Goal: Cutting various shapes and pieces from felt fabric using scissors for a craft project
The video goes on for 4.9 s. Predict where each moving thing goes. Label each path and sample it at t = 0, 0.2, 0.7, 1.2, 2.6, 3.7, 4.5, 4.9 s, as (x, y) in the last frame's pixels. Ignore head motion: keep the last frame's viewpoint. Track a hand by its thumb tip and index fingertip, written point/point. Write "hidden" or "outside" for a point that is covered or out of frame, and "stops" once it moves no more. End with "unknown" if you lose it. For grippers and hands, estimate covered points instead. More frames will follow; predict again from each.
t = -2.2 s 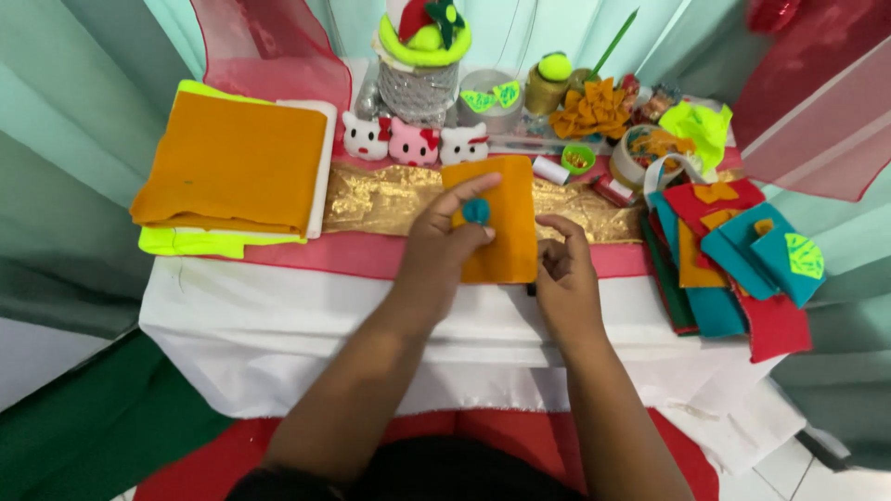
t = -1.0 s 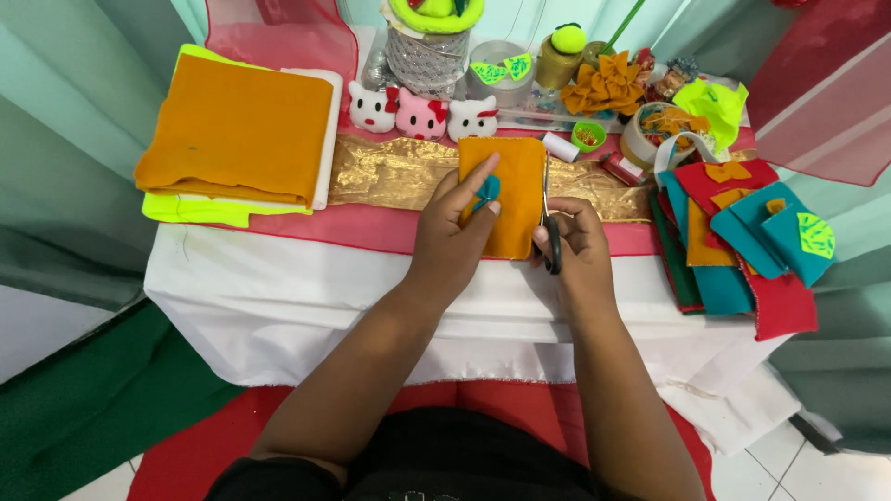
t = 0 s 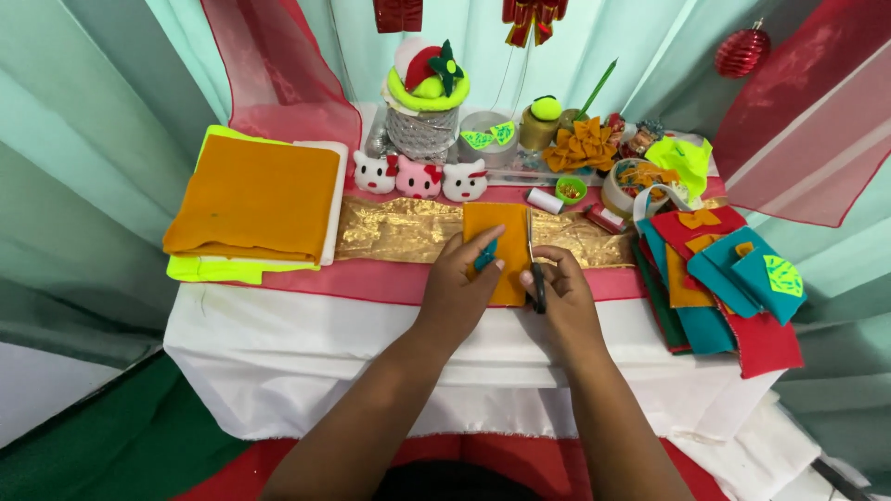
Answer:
orange felt pouch with teal bow: (497, 253) (497, 252) (498, 256) (498, 256) (504, 255) (489, 256) (467, 237) (469, 237)
black-handled scissors: (533, 264) (532, 267) (528, 269) (522, 274) (528, 276) (522, 269) (516, 288) (529, 273)
left hand: (495, 262)/(502, 222) (495, 265)/(503, 221) (489, 280)/(508, 235) (492, 275)/(511, 236) (509, 281)/(512, 236) (485, 272)/(495, 222) (464, 257)/(474, 217) (464, 255)/(463, 217)
right hand: (523, 272)/(532, 252) (520, 275)/(529, 253) (518, 278)/(526, 257) (512, 282)/(515, 262) (517, 285)/(522, 264) (511, 281)/(524, 257) (505, 304)/(521, 260) (534, 288)/(532, 253)

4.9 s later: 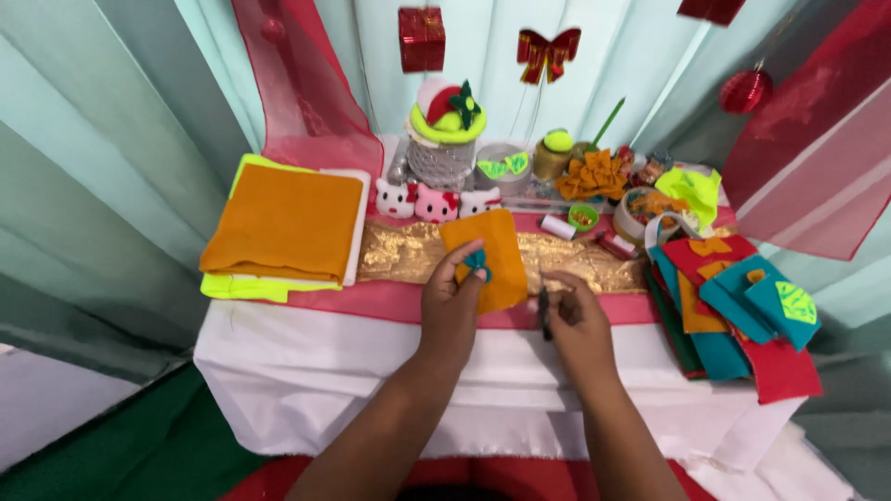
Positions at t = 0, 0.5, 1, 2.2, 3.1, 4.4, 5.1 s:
orange felt pouch with teal bow: (486, 260) (499, 270) (503, 274) (504, 274) (500, 274) (514, 285) (512, 282)
black-handled scissors: (543, 296) (547, 294) (544, 296) (544, 295) (539, 291) (556, 289) (564, 283)
left hand: (481, 277)/(480, 241) (497, 278)/(493, 241) (497, 280)/(499, 244) (498, 282)/(502, 248) (495, 282)/(500, 245) (503, 291)/(517, 258) (500, 290)/(514, 257)
right hand: (548, 311)/(545, 276) (533, 302)/(542, 274) (532, 303)/(539, 278) (528, 304)/(538, 271) (525, 303)/(536, 269) (543, 297)/(550, 273) (550, 294)/(558, 266)

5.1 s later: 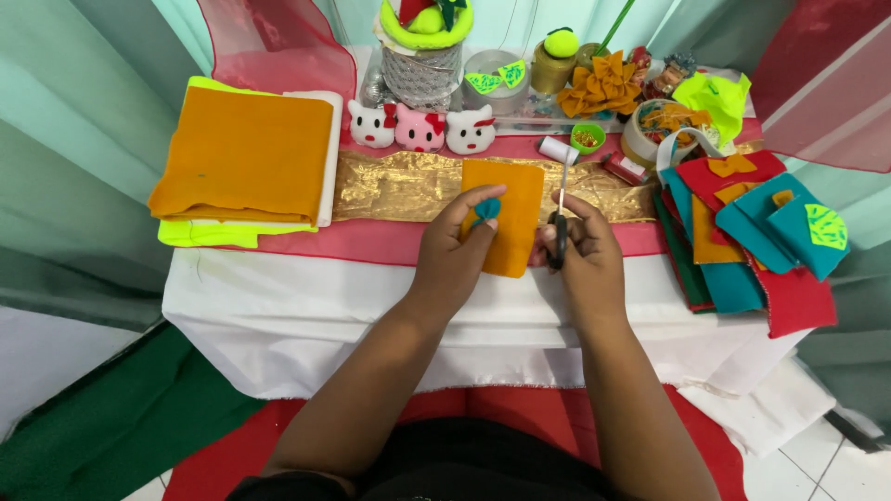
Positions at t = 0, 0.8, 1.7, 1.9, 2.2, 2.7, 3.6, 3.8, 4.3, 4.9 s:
orange felt pouch with teal bow: (501, 216) (476, 213) (485, 217) (487, 217) (486, 216) (473, 216) (458, 216) (447, 204) (444, 207) (455, 158)
black-handled scissors: (561, 214) (543, 230) (537, 232) (537, 231) (536, 230) (528, 235) (547, 215) (571, 213) (564, 221) (548, 218)
left hand: (488, 225)/(503, 186) (456, 216)/(470, 161) (463, 223)/(479, 166) (463, 222)/(479, 168) (463, 222)/(480, 170) (449, 222)/(470, 172) (443, 221)/(452, 178) (440, 215)/(406, 152) (444, 205)/(423, 170) (449, 164)/(430, 150)
right hand: (544, 228)/(554, 195) (528, 242)/(536, 209) (525, 243)/(529, 215) (526, 244)/(530, 214) (524, 245)/(531, 214) (517, 252)/(523, 216) (545, 237)/(556, 197) (575, 226)/(576, 206) (568, 242)/(562, 222) (564, 238)/(554, 216)

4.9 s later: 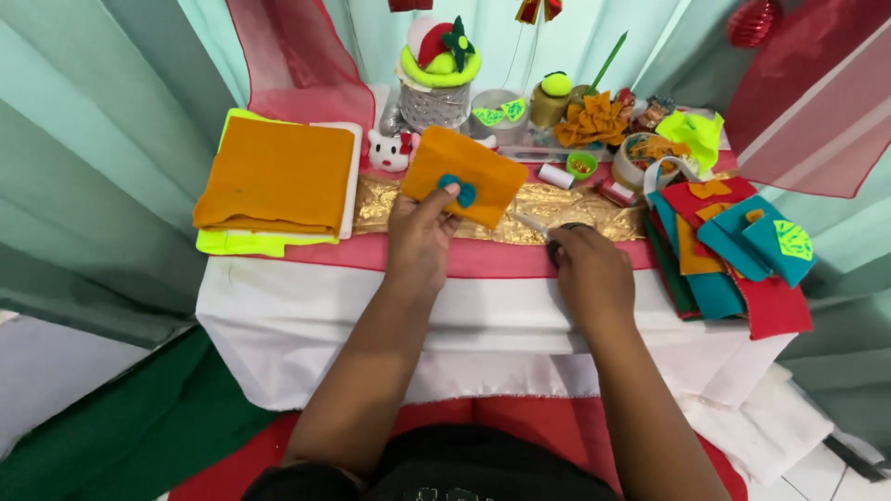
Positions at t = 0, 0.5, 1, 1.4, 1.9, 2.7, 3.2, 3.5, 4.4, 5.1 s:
orange felt pouch with teal bow: (464, 177) (515, 187) (514, 212) (509, 214) (506, 228) (517, 211) (499, 230) (624, 214) (781, 232) (759, 234)
left hand: (459, 181)/(442, 170) (506, 197)/(485, 179) (489, 213)/(492, 194) (473, 207)/(479, 194) (454, 214)/(468, 209) (473, 223)/(479, 198) (447, 220)/(448, 179) (460, 226)/(466, 199) (479, 255)/(499, 243) (481, 258)/(499, 245)
right hand: (561, 254)/(552, 234) (558, 192)/(558, 161) (536, 197)/(537, 181) (538, 195)/(529, 187) (546, 197)/(538, 191) (548, 180)/(552, 165) (540, 212)/(545, 200) (682, 231)/(711, 219) (784, 245)/(799, 217) (729, 247)/(869, 220)

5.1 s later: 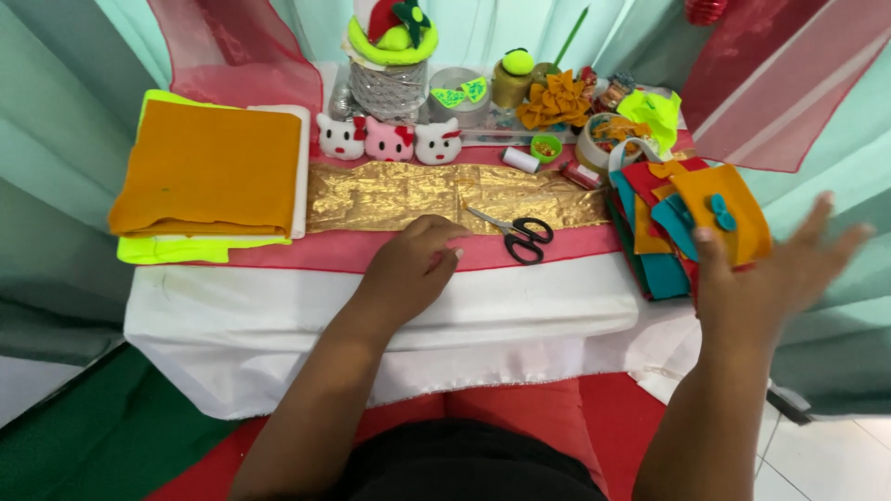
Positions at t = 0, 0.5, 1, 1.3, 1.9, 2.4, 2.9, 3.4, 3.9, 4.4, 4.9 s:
black-handled scissors: (514, 232) (514, 232) (514, 232) (514, 232) (514, 232) (522, 240) (527, 239) (546, 229) (548, 231) (567, 245) (567, 245)
large orange felt sheet: (210, 168) (210, 168) (210, 166) (165, 150) (209, 165) (165, 147) (384, 159) (454, 200) (458, 203) (459, 227) (476, 245)
left hand: (452, 251)/(471, 235) (446, 246)/(458, 233) (258, 208)/(243, 196) (166, 200)/(174, 191) (281, 219)/(259, 188) (178, 205)/(166, 188) (299, 191)/(301, 169) (392, 181)/(394, 174) (427, 211)/(347, 152) (398, 180)/(374, 159) (336, 191)/(374, 164)
right hand: (700, 230)/(828, 199) (528, 267)/(543, 234) (527, 263)/(537, 242) (526, 265)/(534, 235) (519, 268)/(526, 242) (530, 270)/(535, 251) (535, 264)/(542, 247) (542, 261)/(555, 241) (537, 258)/(552, 244) (461, 292)/(442, 251) (637, 182)/(618, 172)

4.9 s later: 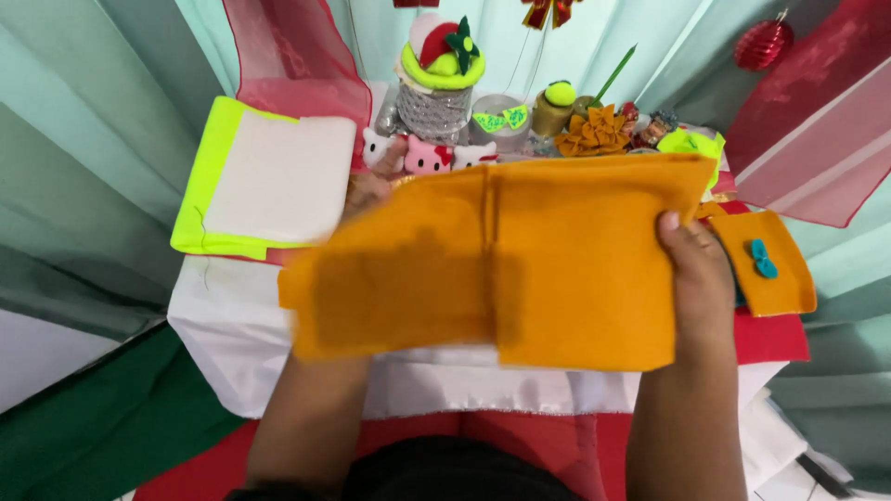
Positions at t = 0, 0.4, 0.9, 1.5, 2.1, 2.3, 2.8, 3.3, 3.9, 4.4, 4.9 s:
black-handled scissors: (591, 263) (591, 263) (591, 263) (591, 263) (591, 263) (591, 263) (591, 263) (591, 263) (591, 263) (591, 263) (570, 250)
large orange felt sheet: (498, 262) (479, 255) (484, 253) (480, 249) (526, 256) (425, 266) (437, 277) (481, 273) (422, 244) stops
left hand: (370, 198)/(408, 175) (314, 191)/(360, 175) (444, 244)/(370, 183) (424, 238)/(412, 223) (379, 257)/(346, 220) (285, 254)/(278, 214) (418, 317)/(380, 270) (412, 297)/(390, 255) (291, 165)/(262, 113) (432, 289)/(446, 254) (451, 300)/(450, 265)
right hand: (666, 214)/(647, 203) (587, 231)/(609, 199) (568, 244)/(585, 216) (545, 277)/(541, 266) (768, 296)/(778, 259) (660, 292)/(729, 270) (460, 343)/(464, 310) (620, 280)/(633, 273) (558, 197)/(557, 167) (587, 226)/(576, 202) (562, 270)/(563, 265)

